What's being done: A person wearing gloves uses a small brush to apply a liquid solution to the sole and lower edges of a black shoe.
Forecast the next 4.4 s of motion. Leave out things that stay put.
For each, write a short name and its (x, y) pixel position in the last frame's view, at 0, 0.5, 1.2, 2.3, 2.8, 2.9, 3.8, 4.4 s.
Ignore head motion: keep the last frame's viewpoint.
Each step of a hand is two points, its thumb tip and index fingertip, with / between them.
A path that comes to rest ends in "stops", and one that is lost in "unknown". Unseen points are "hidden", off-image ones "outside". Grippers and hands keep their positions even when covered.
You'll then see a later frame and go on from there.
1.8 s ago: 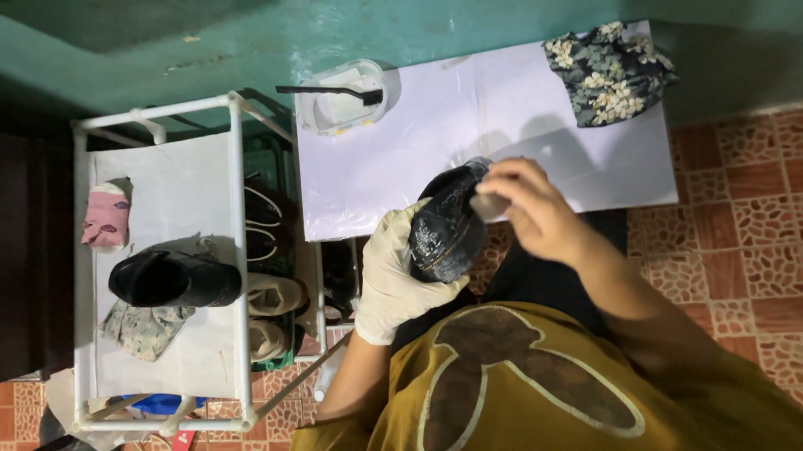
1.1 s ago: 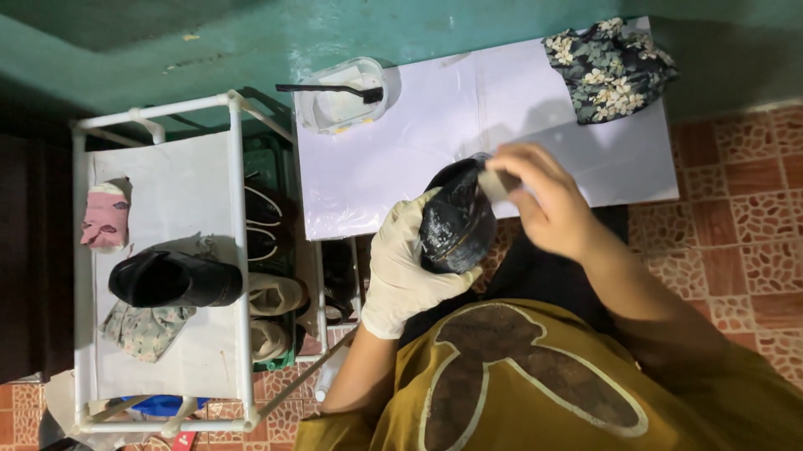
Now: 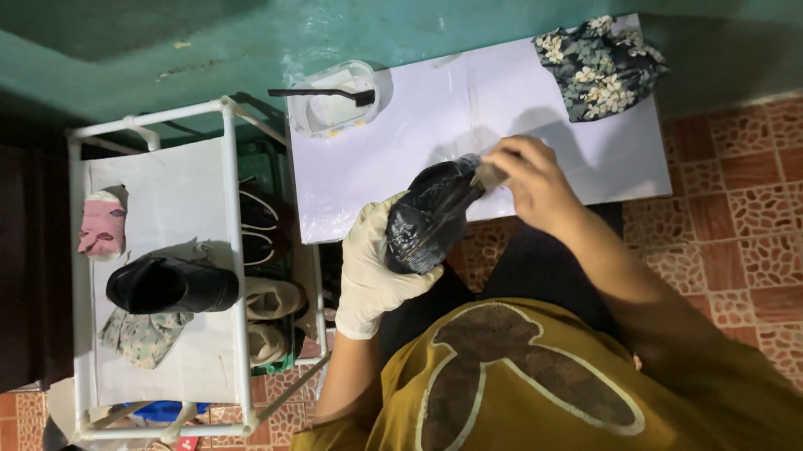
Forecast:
soapy black leather shoe: (430, 217) (431, 217) (456, 222) (472, 234) (479, 232) (478, 205) (460, 212) (453, 207)
wooden shoe brush: (491, 174) (487, 187) (490, 240) (490, 221) (494, 202) (483, 256) (511, 232) (497, 200)
left hand: (441, 271)/(409, 196) (439, 274)/(407, 198) (463, 286)/(441, 210) (480, 276)/(479, 259) (498, 285)/(489, 238) (491, 283)/(488, 247) (486, 266)/(462, 210) (474, 264)/(446, 200)
right hand: (504, 169)/(489, 159) (498, 187)/(474, 182) (505, 228)/(479, 220) (498, 229)/(478, 223) (503, 205)/(488, 181) (482, 258)/(467, 252) (525, 231)/(515, 229) (509, 191)/(491, 180)

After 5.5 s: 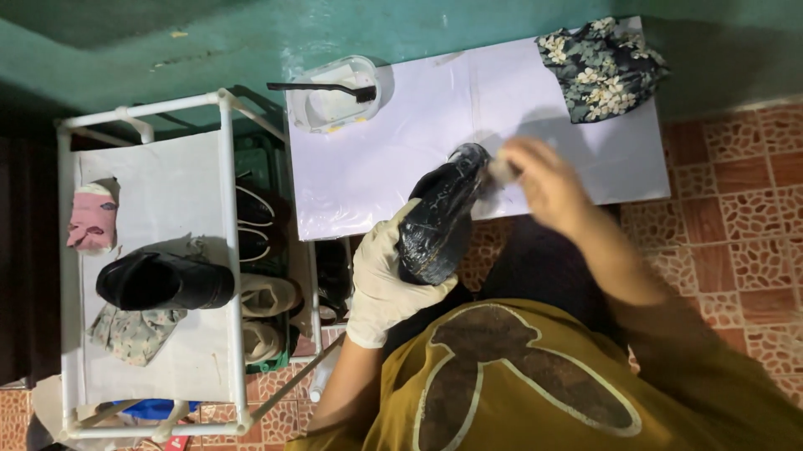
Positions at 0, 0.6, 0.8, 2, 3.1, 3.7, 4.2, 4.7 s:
soapy black leather shoe: (442, 215) (424, 210) (423, 211) (453, 213) (446, 226) stops
wooden shoe brush: (499, 170) (487, 165) (484, 162) (489, 247) (489, 248) (489, 246) (489, 244) (487, 231)
left hand: (452, 280)/(417, 200) (432, 275)/(391, 191) (431, 275)/(391, 189) (463, 278)/(439, 194) (461, 288)/(452, 238) (458, 281)/(441, 223) (456, 280)/(445, 220) (455, 278)/(453, 232)
right hand: (510, 168)/(495, 153) (497, 162)/(476, 155) (500, 153)/(480, 145) (502, 236)/(478, 233) (507, 242)/(481, 243) (509, 243)/(486, 240) (509, 237)/(482, 238) (506, 218)/(482, 209)

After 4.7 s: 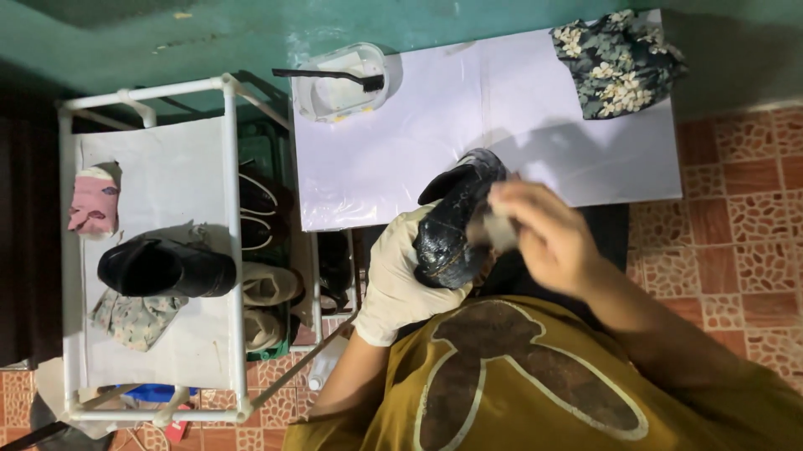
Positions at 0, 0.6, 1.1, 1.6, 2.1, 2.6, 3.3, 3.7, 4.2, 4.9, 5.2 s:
soapy black leather shoe: (454, 219) (459, 219) (452, 217) (457, 217) (456, 218) (438, 225) (406, 228) (397, 229) stops
wooden shoe brush: (494, 228) (514, 181) (489, 200) (490, 231) (508, 172) (519, 103) (329, 82) (325, 84) (331, 88) (321, 80) (316, 88)
left hand: (461, 277)/(461, 230) (476, 280)/(463, 201) (466, 276)/(445, 206) (472, 287)/(460, 212) (467, 278)/(452, 205) (442, 287)/(420, 218) (402, 293)/(395, 215) (397, 290)/(388, 215) (397, 289)/(383, 213) stops
right hand: (514, 215)/(490, 206) (528, 179)/(516, 158) (504, 191)/(484, 179) (510, 217)/(484, 213) (519, 172)/(506, 152) (528, 108)/(539, 60) (320, 85)/(310, 65) (324, 95)/(315, 79) (332, 101)/(322, 83) (320, 92)/(306, 71) (313, 98)/(306, 86)

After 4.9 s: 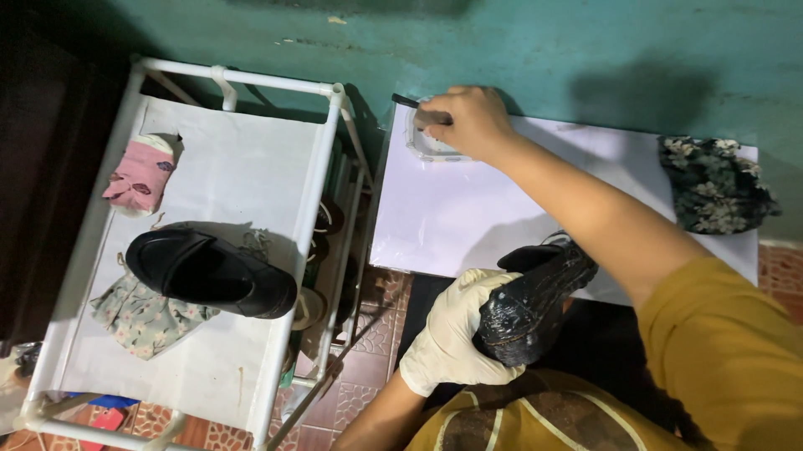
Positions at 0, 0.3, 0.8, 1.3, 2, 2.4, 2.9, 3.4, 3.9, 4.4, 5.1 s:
soapy black leather shoe: (533, 302) (533, 303) (536, 300) (555, 307) (665, 330) (704, 353) (647, 283) (597, 249) (558, 242) (539, 246) (567, 259)
wooden shoe brush: (433, 119) (422, 125) (426, 126) (468, 105) outside (750, 361) (711, 332) (696, 302) (690, 268) (680, 296) (634, 303)
left hand: (518, 364)/(520, 278) (519, 362)/(521, 277) (520, 360)/(522, 279) (542, 371)/(540, 289) (627, 386)/(667, 342) (665, 435)/(731, 359) (617, 397)/(628, 271) (575, 341)/(573, 236) (490, 306)/(482, 226) (482, 313)/(467, 236) (584, 355)/(557, 249)
right hand: (428, 130)/(421, 106) (416, 133)/(412, 120) (421, 134)/(414, 123) (457, 88)/(466, 67) outside (698, 366)/(659, 373) (635, 374)/(606, 356) (645, 290)/(654, 288) (681, 269)/(679, 255) (654, 291)/(653, 282) (634, 304)/(621, 298)

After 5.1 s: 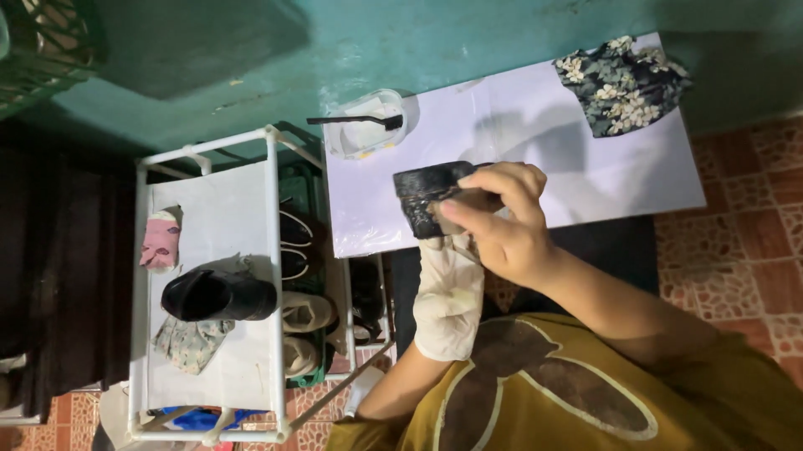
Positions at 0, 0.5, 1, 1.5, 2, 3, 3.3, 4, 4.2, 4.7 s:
soapy black leather shoe: (430, 194) (416, 208) (429, 212) (430, 215) (441, 227) (451, 231) (435, 235) (448, 231) (465, 224) (454, 232)
wooden shoe brush: (459, 209) (459, 185) (454, 234) (462, 217) (493, 174) (520, 172) (509, 182) (501, 197) (528, 177) (502, 220)
left hand: (474, 269)/(420, 189) (481, 278)/(418, 199) (478, 276)/(462, 208) (481, 281)/(463, 210) (503, 286)/(479, 227) (478, 244)/(475, 229) (457, 259)/(457, 248) (494, 234)/(490, 219) (504, 235)/(498, 219) (522, 245)/(510, 231)
right hand: (465, 211)/(442, 208) (470, 188)/(454, 172) (446, 240)/(432, 239) (466, 220)/(449, 218) (502, 182)/(495, 160) (526, 180)/(518, 161) (507, 188)/(499, 173) (504, 197)/(495, 188) (533, 179)/(527, 160) (505, 229)/(490, 217)

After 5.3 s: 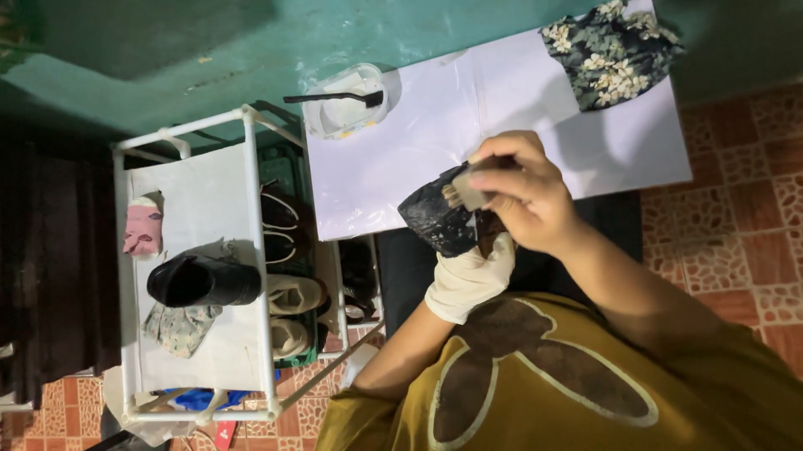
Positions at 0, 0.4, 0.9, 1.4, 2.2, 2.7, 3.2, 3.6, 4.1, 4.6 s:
soapy black leather shoe: (440, 212) (446, 204) (445, 202) (441, 201) (412, 190) (409, 185) (408, 193) (416, 198) (421, 205) (423, 208)
wooden shoe brush: (472, 187) (481, 204) (485, 207) (474, 197) (492, 142) (486, 141) (476, 154) (480, 156) (481, 157) (487, 167)
left hand: (509, 230)/(489, 217) (480, 223)/(462, 218) (471, 227)/(460, 229) (507, 206)/(485, 203) (436, 216)/(416, 223) (422, 189)/(389, 175) (440, 201)/(431, 198) (465, 182)/(459, 181) (469, 197)/(464, 187) (464, 198)/(467, 202)
right hand: (478, 197)/(465, 179) (490, 206)/(476, 205) (488, 214)/(476, 212) (478, 198)/(469, 192) (493, 152)/(488, 131) (489, 148)/(482, 130) (475, 162)/(465, 147) (480, 162)/(474, 146) (483, 161)/(475, 150) (489, 169)/(483, 160)

